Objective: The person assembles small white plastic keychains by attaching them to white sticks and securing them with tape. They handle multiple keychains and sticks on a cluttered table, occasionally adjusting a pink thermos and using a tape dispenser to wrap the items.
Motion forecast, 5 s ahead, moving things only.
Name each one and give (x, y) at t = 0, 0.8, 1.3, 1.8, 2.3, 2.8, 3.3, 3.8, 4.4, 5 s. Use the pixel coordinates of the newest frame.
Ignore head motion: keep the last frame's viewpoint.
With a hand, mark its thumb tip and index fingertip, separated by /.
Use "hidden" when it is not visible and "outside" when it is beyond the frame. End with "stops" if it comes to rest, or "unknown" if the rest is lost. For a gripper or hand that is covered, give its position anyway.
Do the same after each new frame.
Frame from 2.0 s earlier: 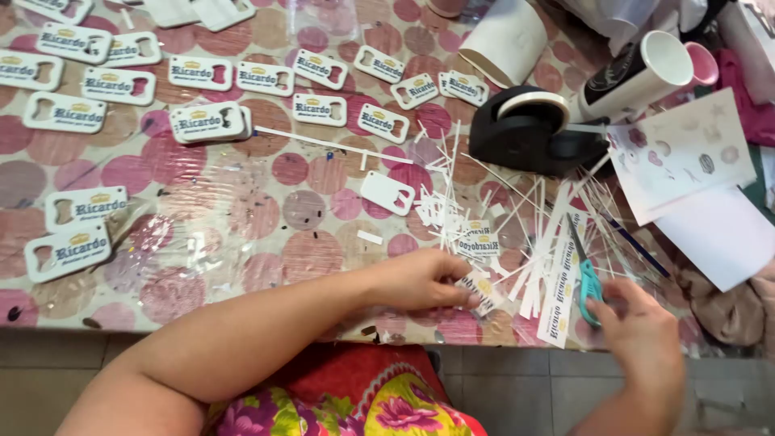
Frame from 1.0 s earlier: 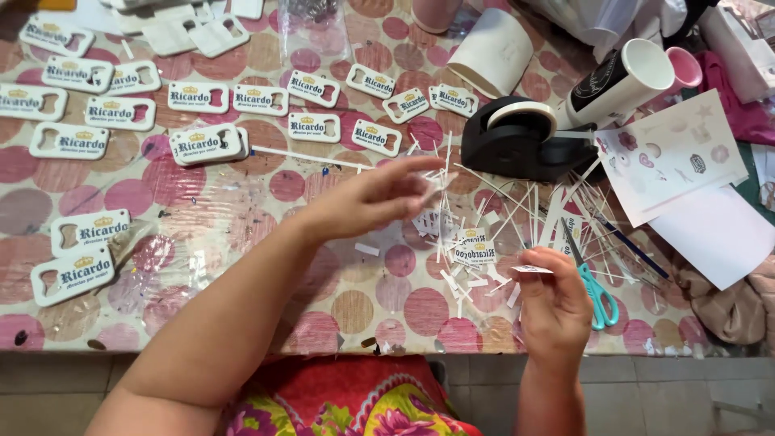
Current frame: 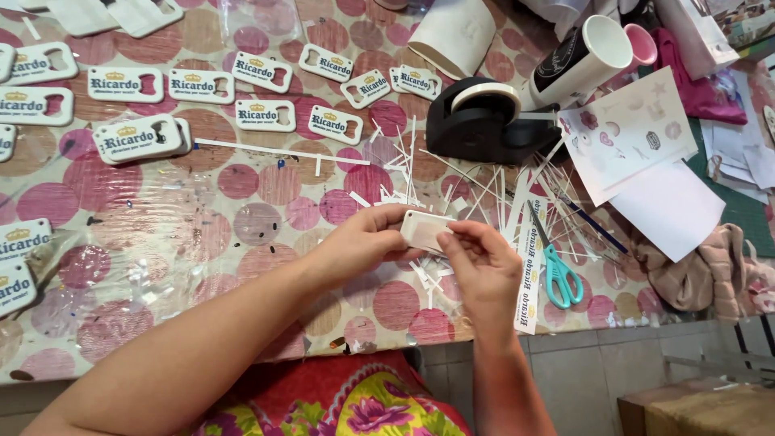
left hand: (408, 245)/(428, 215) (423, 240)/(437, 213) (423, 238)/(440, 216) (425, 239)/(442, 216) (425, 255)/(442, 211) (422, 243)/(444, 213) (421, 242)/(443, 212) (425, 241)/(436, 228) (424, 239)/(433, 229) (415, 217)/(432, 227)

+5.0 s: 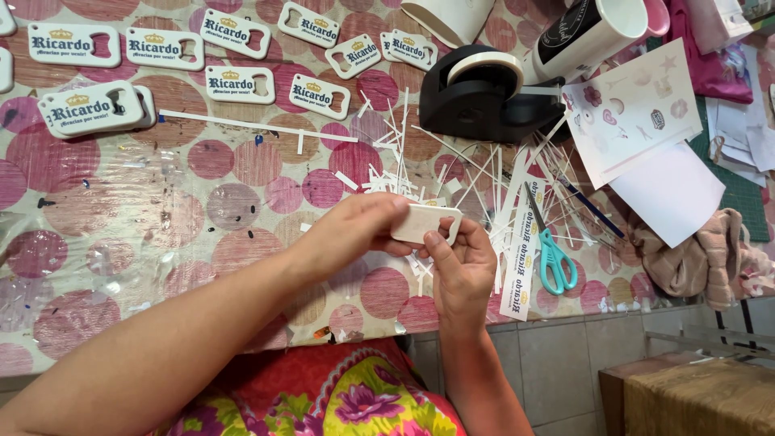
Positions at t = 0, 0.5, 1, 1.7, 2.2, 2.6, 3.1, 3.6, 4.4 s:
white plastic bottle-opener keychain: (426, 225) (425, 223) (448, 213) hidden hidden (468, 108) (408, 157) (414, 168) (412, 176)
small printed paper label: (418, 225) (419, 221) hidden hidden hidden (458, 107) hidden hidden (399, 177)
left hand: (405, 202)/(423, 212) (417, 228)/(425, 218) (431, 220)/(434, 214) (497, 102)/(501, 85) (507, 113)/(500, 116) (457, 114)/(455, 107) (408, 174)/(411, 170) (405, 183)/(416, 173) (411, 185)/(412, 194)
right hand: (430, 233)/(443, 220) (429, 233)/(443, 220) (551, 173)/(564, 155) (579, 85)/(577, 92) (549, 117)/(555, 118) (596, 171)/(623, 133) (411, 174)/(411, 172) (415, 170)/(412, 175) (451, 201)/(466, 193)

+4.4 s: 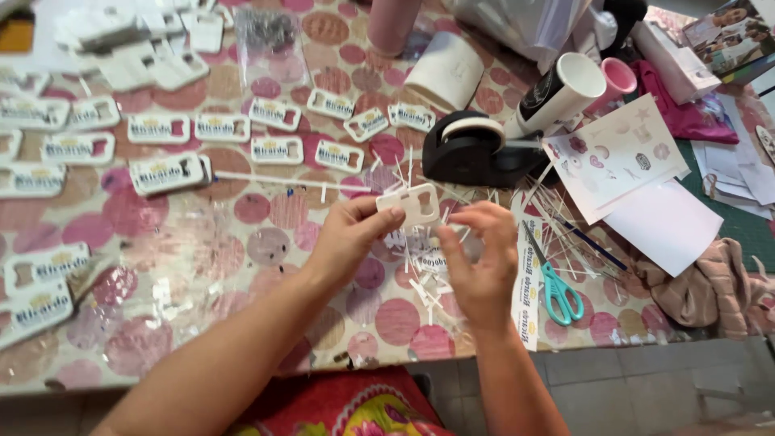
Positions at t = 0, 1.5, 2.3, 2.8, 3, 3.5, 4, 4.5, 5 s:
white plastic bottle-opener keychain: (408, 206) (347, 176) hidden hidden hidden hidden hidden hidden hidden
white plastic bottle-opener keychain: (31, 315) (31, 315) (31, 315) (16, 321) (13, 327) (310, 270) (411, 230) stops
small printed paper label: hidden hidden hidden hidden hidden hidden (436, 264) (445, 242) (445, 235)
left hand: (408, 213)/(410, 220) (338, 176)/(338, 192) (56, 39)/(43, 27) (39, 337)/(39, 288) (41, 342)/(34, 296) (299, 297)/(323, 243) (397, 244)/(403, 204) (395, 241)/(408, 206) (394, 248)/(409, 211)
right hand: (442, 225)/(454, 218) (433, 248)/(439, 226) (439, 250)/(440, 242) (437, 241)/(442, 231) (438, 242)/(442, 232) (591, 232)/(617, 222) (449, 271)/(446, 258) (459, 244)/(462, 231) (446, 236)/(449, 222)

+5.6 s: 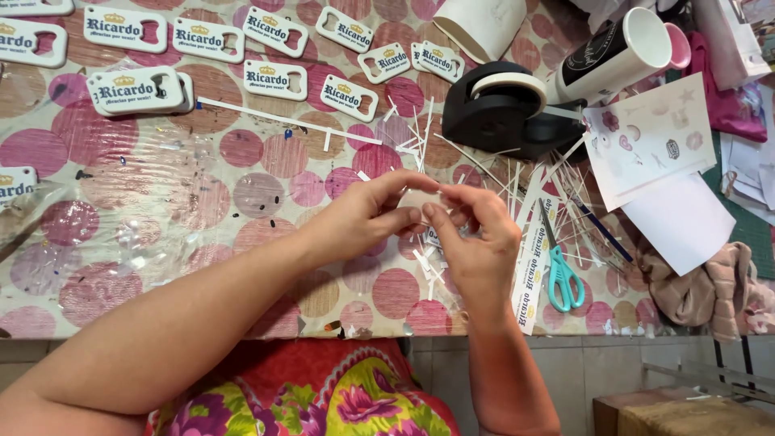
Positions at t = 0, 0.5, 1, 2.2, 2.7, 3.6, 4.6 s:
left hand: (414, 210)/(435, 183) (415, 206)/(435, 178) (414, 203)/(432, 180) (416, 206)/(434, 181) (410, 218)/(429, 173) (408, 182)/(425, 194) (417, 202)/(430, 191)
right hand: (425, 206)/(443, 189) (433, 211)/(463, 187) stops

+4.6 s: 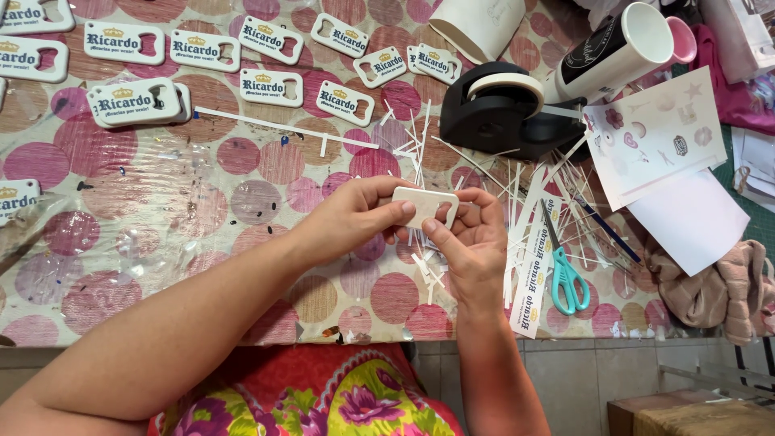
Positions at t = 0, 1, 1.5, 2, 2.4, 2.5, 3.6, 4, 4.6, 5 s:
white plastic bottle-opener keychain: (425, 210) (426, 211) (426, 211) (433, 211) (492, 161) (499, 147) (513, 180) (441, 179) (447, 183) (437, 182)
small printed paper label: (418, 208) (419, 210) (417, 211) (427, 211) hidden hidden hidden hidden hidden (428, 181)
left hand: (412, 207)/(426, 195) (411, 210)/(425, 198) (397, 175)/(426, 208) (422, 226)/(430, 212) (486, 155)/(491, 153) (497, 144)/(499, 144) (503, 196)/(505, 187) (442, 185)/(441, 171) (440, 195)/(450, 178) (433, 189)/(437, 178)
right hand: (428, 220)/(459, 192) (431, 215)/(457, 193) (432, 213)/(459, 194) (439, 222)/(470, 194) (575, 92)/(574, 92) (565, 98)/(561, 98) (586, 195)/(624, 156) (451, 196)/(449, 195) (449, 186)/(446, 198) (441, 221)/(469, 224)

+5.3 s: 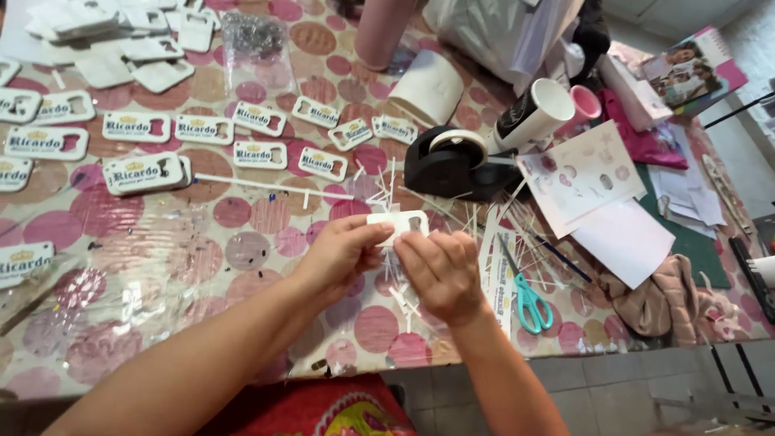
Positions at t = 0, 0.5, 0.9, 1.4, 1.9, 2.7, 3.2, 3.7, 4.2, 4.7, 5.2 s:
white plastic bottle-opener keychain: (397, 228) (391, 237) (365, 226) (144, 51) hidden hidden hidden hidden hidden hidden hidden
white plastic bottle-opener keychain: (19, 263) (19, 263) (19, 263) (19, 263) (19, 263) (212, 253) (419, 242) (387, 224) (390, 232) stops
small printed paper label: hidden hidden hidden hidden hidden hidden (418, 273) (408, 265) (407, 220) (379, 225) (385, 233)
left hand: (390, 228)/(393, 229) (397, 241)/(400, 236) (353, 230)/(359, 230) (134, 24)/(121, 47) unknown
right hand: (402, 252)/(394, 243) (388, 256)/(397, 223) (375, 241)/(384, 217) (362, 249)/(368, 220) (367, 248)/(405, 217) (399, 267)/(406, 235) (442, 270)/(450, 241) (422, 268)/(416, 261) (419, 225)/(424, 212) (391, 232)/(398, 215) (423, 227)/(429, 221)

